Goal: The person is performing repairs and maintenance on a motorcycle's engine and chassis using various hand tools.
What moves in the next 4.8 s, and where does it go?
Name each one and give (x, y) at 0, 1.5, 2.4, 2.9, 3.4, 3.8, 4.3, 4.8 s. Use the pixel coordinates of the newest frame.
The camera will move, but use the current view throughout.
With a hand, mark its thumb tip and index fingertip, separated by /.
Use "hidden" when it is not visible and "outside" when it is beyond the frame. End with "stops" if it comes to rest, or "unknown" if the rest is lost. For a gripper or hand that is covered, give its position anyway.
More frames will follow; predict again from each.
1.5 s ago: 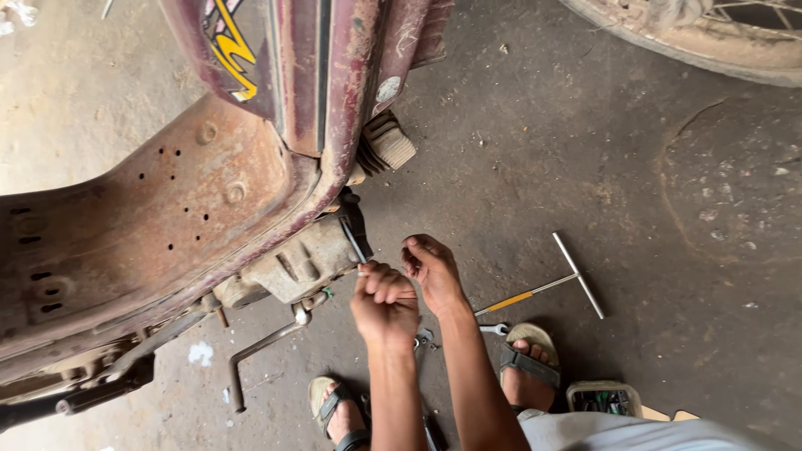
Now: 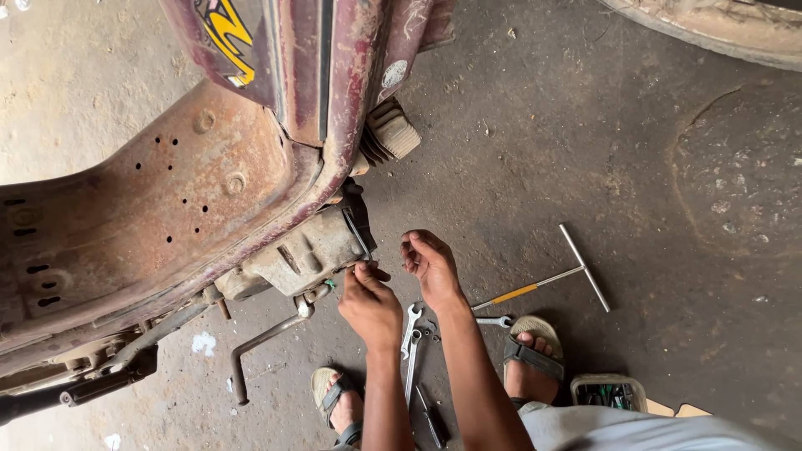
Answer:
L-shaped steel hex key: (358, 237) (364, 239) (365, 228) (286, 267) (226, 297) (237, 279) (234, 275) (223, 283)
bent metal kick-start lever: (252, 346) (252, 346) (252, 346) (209, 353) (215, 346) stops
left hand: (355, 264)/(371, 269) (373, 258)/(385, 272) (272, 247)/(285, 264) (225, 375)/(219, 367) (210, 347)/(206, 346) (195, 326)/(208, 318) (240, 290)/(253, 286) (236, 288)/(250, 283)
right hand: (414, 236)/(407, 241) (389, 252)/(386, 259) (365, 250)/(373, 247) (310, 282)/(314, 275) (242, 315)/(245, 306) (254, 301)/(259, 291) (256, 300)/(260, 292) (225, 315)/(226, 305)

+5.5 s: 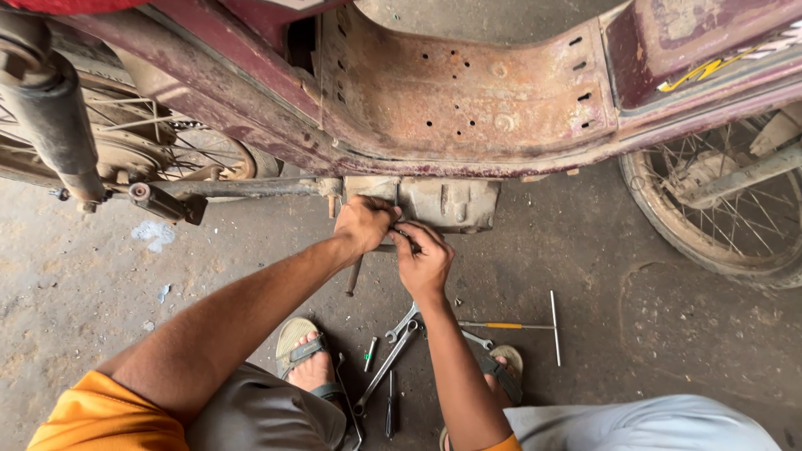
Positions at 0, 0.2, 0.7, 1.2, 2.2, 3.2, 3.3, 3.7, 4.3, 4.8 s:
long double-ended ring wrench: (386, 367) (386, 367) (386, 367) (386, 367) (423, 319) (422, 236) stops
right hand: (396, 231)/(401, 223) (397, 230)/(399, 223) (398, 231)/(401, 224) (433, 245)/(438, 243) (446, 320)/(444, 308) (458, 237)/(459, 231) (457, 241)/(459, 233) stops

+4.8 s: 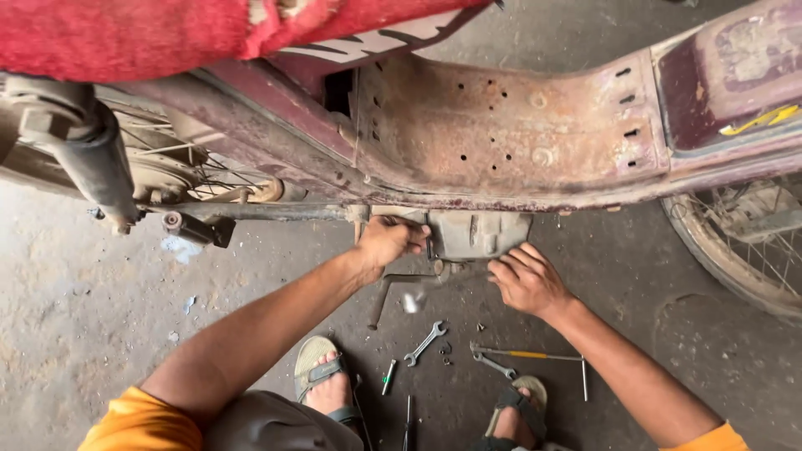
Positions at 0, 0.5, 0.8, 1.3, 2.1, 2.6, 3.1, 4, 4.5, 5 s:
L-shaped steel hex key: (429, 244) (429, 238) (429, 246) (429, 245) (431, 237) (445, 250) (445, 246) hidden hidden hidden
long double-ended ring wrench: (456, 261) (449, 258) (458, 259) (461, 256) (468, 400) hidden hidden hidden hidden hidden
T-handle socket wrench with yellow sleeve: (533, 355) (533, 355) (533, 355) (533, 355) (533, 355) (582, 373) (577, 356) hidden hidden (750, 217)
left hand: (427, 228)/(427, 229) (427, 228)/(426, 228) (426, 230)/(424, 228) (428, 231)/(426, 232) (432, 226)/(432, 230) (445, 235)/(442, 237) (450, 228)/(436, 233) (461, 221)/(439, 209) (492, 202)/(488, 186) (479, 216)/(470, 211)
right hand: (490, 271)/(492, 263) (483, 268)/(487, 261) (483, 267)/(486, 259) (481, 265)/(486, 260) (475, 392)/(487, 383) (579, 343)/(595, 343) (602, 338)/(616, 339) unknown

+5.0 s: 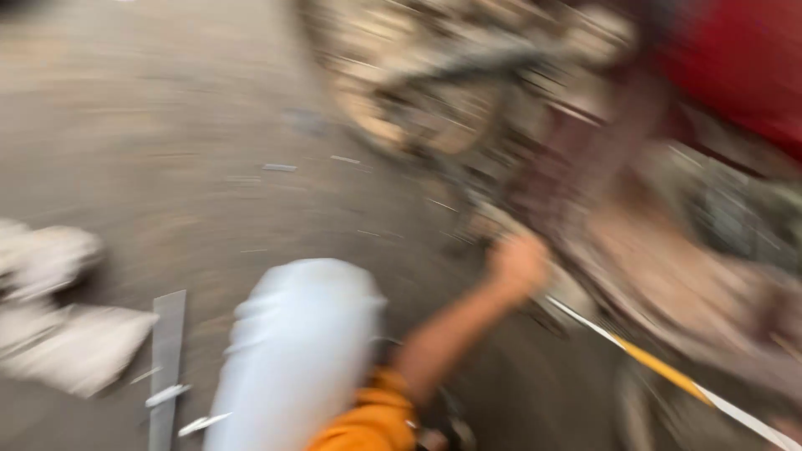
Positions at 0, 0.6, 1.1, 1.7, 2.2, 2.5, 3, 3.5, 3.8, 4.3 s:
T-handle socket wrench with yellow sleeve: (677, 378) (643, 352) (628, 326) (618, 305) (636, 269) (668, 264) (575, 264) (489, 263) (602, 296) (548, 273)
left hand: (537, 272)/(530, 265) (510, 255)/(499, 247) (510, 252)/(499, 244) (509, 251)/(502, 244) (506, 271)/(506, 252) (513, 289)/(518, 272) (522, 295)/(519, 285) (675, 360)/(662, 339) (694, 340)/(691, 300) (557, 226)/(512, 229)
right hand: outside/(793, 385) (772, 391)/(730, 398) (744, 346)/(709, 356) (719, 312)/(688, 325) (692, 268)/(664, 268) (685, 250)/(640, 249) (516, 281)/(502, 283) (484, 266)/(482, 262) (504, 271)/(496, 266) (513, 279)/(505, 273)

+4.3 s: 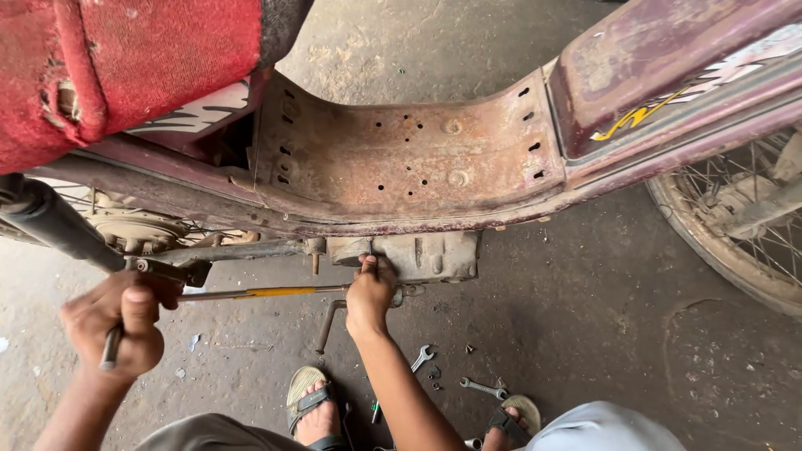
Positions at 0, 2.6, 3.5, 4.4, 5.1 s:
L-shaped steel hex key: (372, 249) (339, 248) (364, 256) (338, 255) (338, 255)
bent metal kick-start lever: (338, 304) (338, 304) (353, 264) (329, 271) (344, 279)
left hand: (152, 291)/(174, 302) (175, 412)/(168, 409) (347, 293)/(342, 291) (336, 296)/(334, 296) (339, 286)/(335, 281)
right hand: (373, 256)/(360, 258) (327, 254)/(335, 254) (360, 280)/(354, 293) (334, 264)/(334, 285) (325, 298)/(331, 318)

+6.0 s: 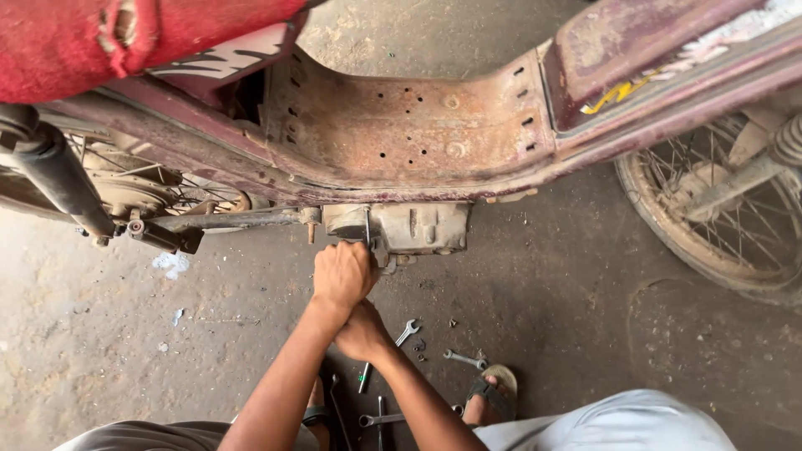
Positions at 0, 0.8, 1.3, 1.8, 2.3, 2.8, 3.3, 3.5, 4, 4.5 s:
L-shaped steel hex key: (368, 228) (357, 231) (348, 235) (344, 240) (351, 238) (353, 241) (356, 238) (355, 235) (387, 249) (409, 208)
bent metal kick-start lever: (373, 272) (319, 266) stops
left hand: (375, 264)/(357, 264) (365, 241)/(375, 246) (361, 236)/(369, 237) (359, 232)/(368, 236) (364, 232)/(375, 238) (360, 226)/(372, 232) (364, 229)/(375, 235) (361, 231)/(373, 236) (371, 253)/(374, 255) (372, 244)/(353, 246)
right hand: (328, 318)/(330, 310) (367, 253)/(367, 259) (355, 253)/(358, 261) (363, 257)/(363, 250) (357, 258)/(357, 255) (366, 257)/(368, 255) (362, 255)/(365, 253) (360, 261)/(351, 248) (411, 255)/(409, 240) (437, 221)/(432, 209)

